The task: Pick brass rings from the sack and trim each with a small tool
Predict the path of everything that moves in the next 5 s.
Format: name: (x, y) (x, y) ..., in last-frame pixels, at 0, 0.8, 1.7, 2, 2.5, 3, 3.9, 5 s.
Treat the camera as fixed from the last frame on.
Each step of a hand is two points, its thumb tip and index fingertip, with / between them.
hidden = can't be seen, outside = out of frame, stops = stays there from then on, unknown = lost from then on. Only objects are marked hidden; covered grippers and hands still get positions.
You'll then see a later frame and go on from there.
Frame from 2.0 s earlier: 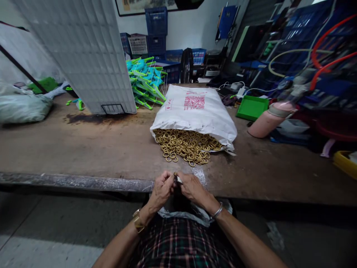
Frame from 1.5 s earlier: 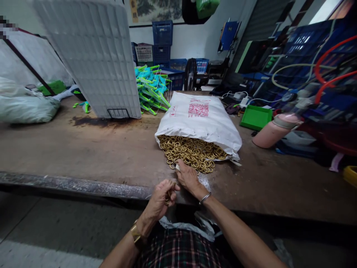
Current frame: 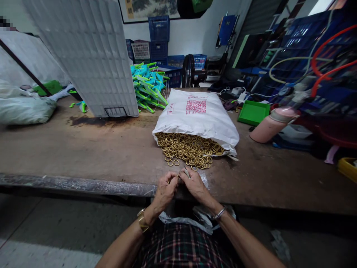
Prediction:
small white-handled trimming knife: (186, 173) (181, 181) (176, 162) (176, 164) (177, 166) (181, 173) (191, 179) (194, 179)
bunch of brass rings: hidden hidden (165, 187) (162, 184) (160, 185) (163, 188) (174, 187) (183, 190)
brass ring: hidden hidden hidden hidden hidden (176, 175) (183, 180) (186, 182)
left hand: (179, 177)/(180, 180) (177, 175)/(176, 180) (169, 176)/(170, 180) (164, 174)/(167, 175) (163, 174)/(165, 174) (165, 176)/(163, 180) (177, 176)/(180, 177) (187, 180)/(184, 184)
right hand: (180, 172)/(182, 178) (183, 183)/(179, 184) (176, 164)/(178, 162) (178, 167)/(177, 166) (179, 168)/(178, 166) (179, 173)/(179, 174) (188, 180)/(185, 178) (187, 177)/(187, 180)

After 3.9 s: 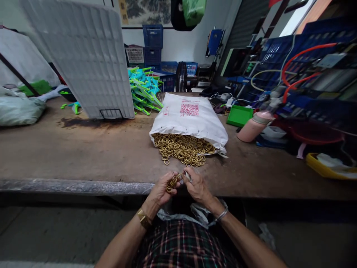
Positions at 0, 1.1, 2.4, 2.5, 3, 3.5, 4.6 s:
small white-handled trimming knife: (187, 176) (190, 175) (184, 174) (189, 170) (189, 164) (196, 164) (188, 172)
bunch of brass rings: (172, 184) (180, 185) (183, 197) (180, 206) hidden hidden hidden
left hand: (175, 173)/(177, 174) (184, 176)/(180, 180) (187, 188)/(184, 194) (186, 200)/(183, 205) (180, 200)/(180, 196) (189, 207)/(190, 208) (182, 176)/(181, 181)
right hand: (184, 176)/(181, 175) (183, 174)/(183, 177) (189, 177)/(185, 175) (191, 173)/(188, 171) (190, 165)/(189, 163) (192, 162)/(190, 164) (180, 174)/(181, 178)

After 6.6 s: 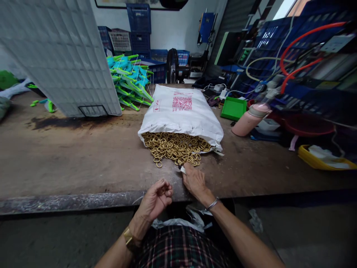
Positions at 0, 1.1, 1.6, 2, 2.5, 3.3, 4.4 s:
small white-handled trimming knife: (183, 170) (184, 169) (187, 170) (188, 172) (184, 173) (181, 174) (179, 179)
brass ring: hidden hidden hidden (177, 177) (174, 180) (171, 180) (171, 180)
left hand: (165, 181)/(167, 184) (170, 181)/(171, 183) (175, 178)/(174, 179) (178, 176)/(178, 179) (173, 178)/(172, 182) (171, 180)/(173, 180) (169, 180)/(169, 186)
right hand: (185, 172)/(184, 169) (188, 171)/(186, 169) (192, 174)/(187, 169) (179, 176)/(182, 175) (175, 177)/(177, 177) (173, 174)/(176, 179) (175, 178)/(175, 184)

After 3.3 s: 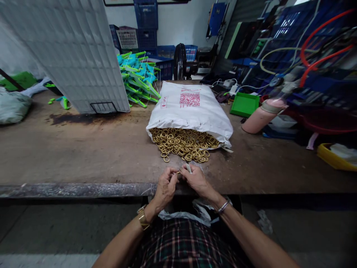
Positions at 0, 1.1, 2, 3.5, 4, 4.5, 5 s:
small white-handled trimming knife: (189, 168) (186, 173) (180, 178) hidden hidden (185, 170) (192, 175)
left hand: (178, 173)/(180, 174) (177, 174)/(177, 179) (175, 174)/(174, 178) unknown
right hand: (180, 168)/(183, 173) (182, 173)/(183, 178) (184, 182)/(178, 181) unknown

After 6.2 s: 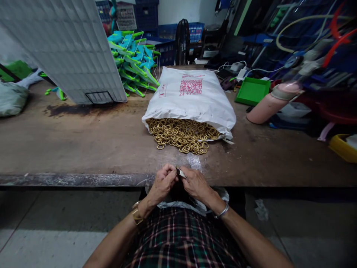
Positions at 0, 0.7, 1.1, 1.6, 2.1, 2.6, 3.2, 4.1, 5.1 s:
small white-handled trimming knife: (181, 173) (187, 155) (185, 152) (186, 159) (182, 163) (181, 161) (176, 168) (186, 155) (181, 160)
bunch of brass rings: hidden (167, 180) (165, 178) (167, 177) (164, 172) hidden hidden (162, 175) (165, 177)
brass ring: hidden hidden hidden (174, 159) (171, 165) (172, 165) (172, 167) hidden hidden
left hand: (177, 169)/(176, 174) (170, 166)/(173, 173) (168, 165)/(171, 166) (171, 162)/(172, 164) (172, 166)/(173, 170) (171, 165)/(172, 171) (171, 164)/(171, 171) (164, 161)/(166, 168) (170, 164)/(172, 169)
right hand: (185, 178)/(180, 177) (188, 156)/(186, 150) (187, 153)/(186, 152) (176, 158)/(176, 161) (174, 161)/(175, 165) (175, 161)/(176, 167) (180, 172)/(175, 171) (184, 156)/(183, 157) (174, 161)/(175, 166)

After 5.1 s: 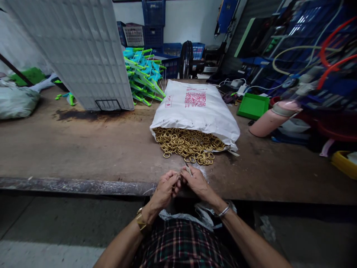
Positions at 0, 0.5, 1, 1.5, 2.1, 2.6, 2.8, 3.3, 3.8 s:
small white-handled trimming knife: (189, 170) (182, 178) (181, 179) (187, 161) (187, 168) (185, 167) (185, 167) (186, 168) (181, 175)
bunch of brass rings: (173, 187) (171, 186) (169, 188) (167, 190) (166, 186) (168, 187) (169, 187) (171, 187) hidden
left hand: (179, 174)/(179, 179) (175, 173)/(176, 178) (176, 175)/(175, 181) (169, 174)/(171, 181) (170, 172)/(169, 175) (176, 172)/(175, 174) stops
right hand: (182, 170)/(182, 176) (183, 181)/(180, 182) (184, 182)/(179, 180) (189, 163)/(189, 160) (184, 169)/(184, 172) (177, 169)/(181, 174) (177, 168)/(180, 175) (180, 168)/(180, 175) (185, 180)/(178, 177)

